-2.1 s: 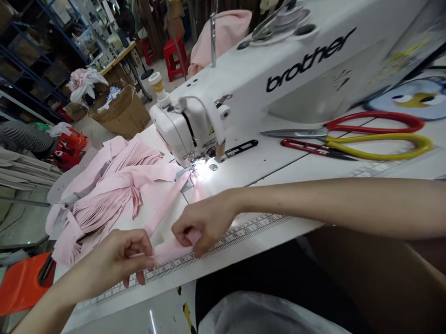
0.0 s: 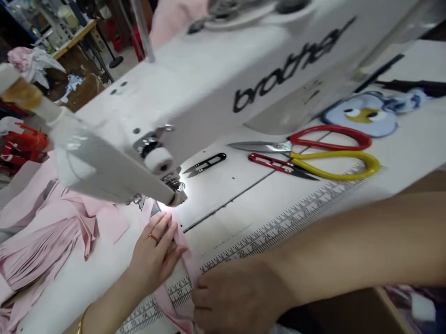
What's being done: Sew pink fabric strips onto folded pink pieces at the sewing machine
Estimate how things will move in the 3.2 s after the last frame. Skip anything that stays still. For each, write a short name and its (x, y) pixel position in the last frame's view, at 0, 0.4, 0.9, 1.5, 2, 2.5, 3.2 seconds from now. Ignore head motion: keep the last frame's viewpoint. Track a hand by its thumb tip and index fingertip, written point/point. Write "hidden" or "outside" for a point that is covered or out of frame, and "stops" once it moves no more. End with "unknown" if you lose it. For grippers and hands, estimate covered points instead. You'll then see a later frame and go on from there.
pink fabric strip loop: (187, 269) (178, 252) (170, 253) (163, 243) (161, 250) (176, 254) (173, 257)
left hand: (180, 242)/(181, 222) (172, 227)/(169, 209) (172, 229)/(168, 210) (159, 260)/(157, 237) (154, 277)/(156, 275) (157, 227)/(169, 216) (174, 239)/(174, 219)
right hand: (203, 324)/(211, 319) (193, 297)/(201, 294) (181, 269)/(190, 266) (174, 237)/(175, 237) (167, 217)/(167, 220) (191, 288)/(200, 287) (188, 280)/(190, 281)

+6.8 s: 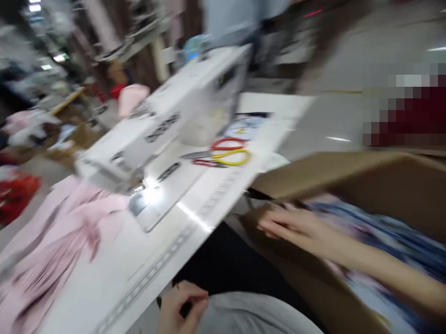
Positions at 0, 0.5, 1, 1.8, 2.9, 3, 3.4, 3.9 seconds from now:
pink fabric strip loop: hidden (98, 229) (96, 248) (138, 222) (137, 230) (137, 230) (136, 231) (149, 229)
left hand: (189, 291)/(194, 292) (85, 259)/(85, 267) (79, 268)/(86, 273) (145, 249)/(134, 225) (129, 212)/(128, 213) (133, 211)/(135, 209) (139, 207)/(140, 213) (146, 210)/(147, 215)
right hand: (256, 220)/(258, 232) (165, 251)/(172, 254) (65, 264)/(80, 260) (165, 242)/(152, 224) (158, 232)/(146, 221) (157, 227)/(144, 219) (153, 222)/(145, 224) (157, 215)/(157, 220)

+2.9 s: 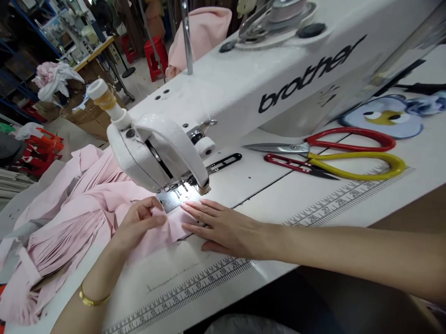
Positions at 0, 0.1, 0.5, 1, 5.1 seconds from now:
pink fabric strip loop: (166, 228) (165, 229) (166, 232) (180, 229) hidden
left hand: (168, 215)/(164, 214) (174, 214)/(174, 209) (181, 209)/(179, 216) (184, 209)/(184, 216) unknown
right hand: (199, 245)/(182, 225) (199, 239)/(182, 222) (208, 244)/(191, 240) (206, 227)/(200, 228) (277, 290)/(289, 294)

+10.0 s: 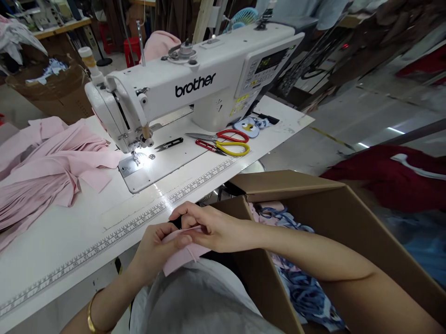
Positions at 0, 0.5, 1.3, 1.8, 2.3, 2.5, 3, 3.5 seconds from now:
pink fabric strip loop: (183, 252) (176, 248) (179, 243) (201, 256) (171, 270) (178, 253) (173, 246) (141, 217)
left hand: (190, 236)/(180, 248) (183, 226)/(182, 238) (185, 236)/(192, 243) (184, 242)/(179, 261) (173, 249)/(184, 277) (191, 257)/(183, 260) (178, 252)/(175, 259) (130, 174)/(135, 179)
right hand: (185, 234)/(173, 221) (196, 241)/(185, 238) (189, 240)/(191, 240) (191, 229)/(186, 237) (185, 252)/(196, 255) (184, 251)/(194, 257) (189, 245)/(200, 247) (142, 182)/(140, 187)

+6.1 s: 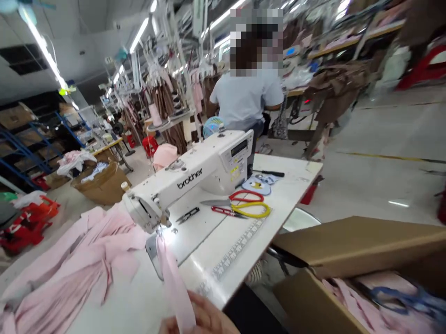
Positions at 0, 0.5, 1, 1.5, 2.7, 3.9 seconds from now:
pink fabric strip loop: hidden (171, 293) (160, 287) (171, 283) (177, 288) (183, 275)

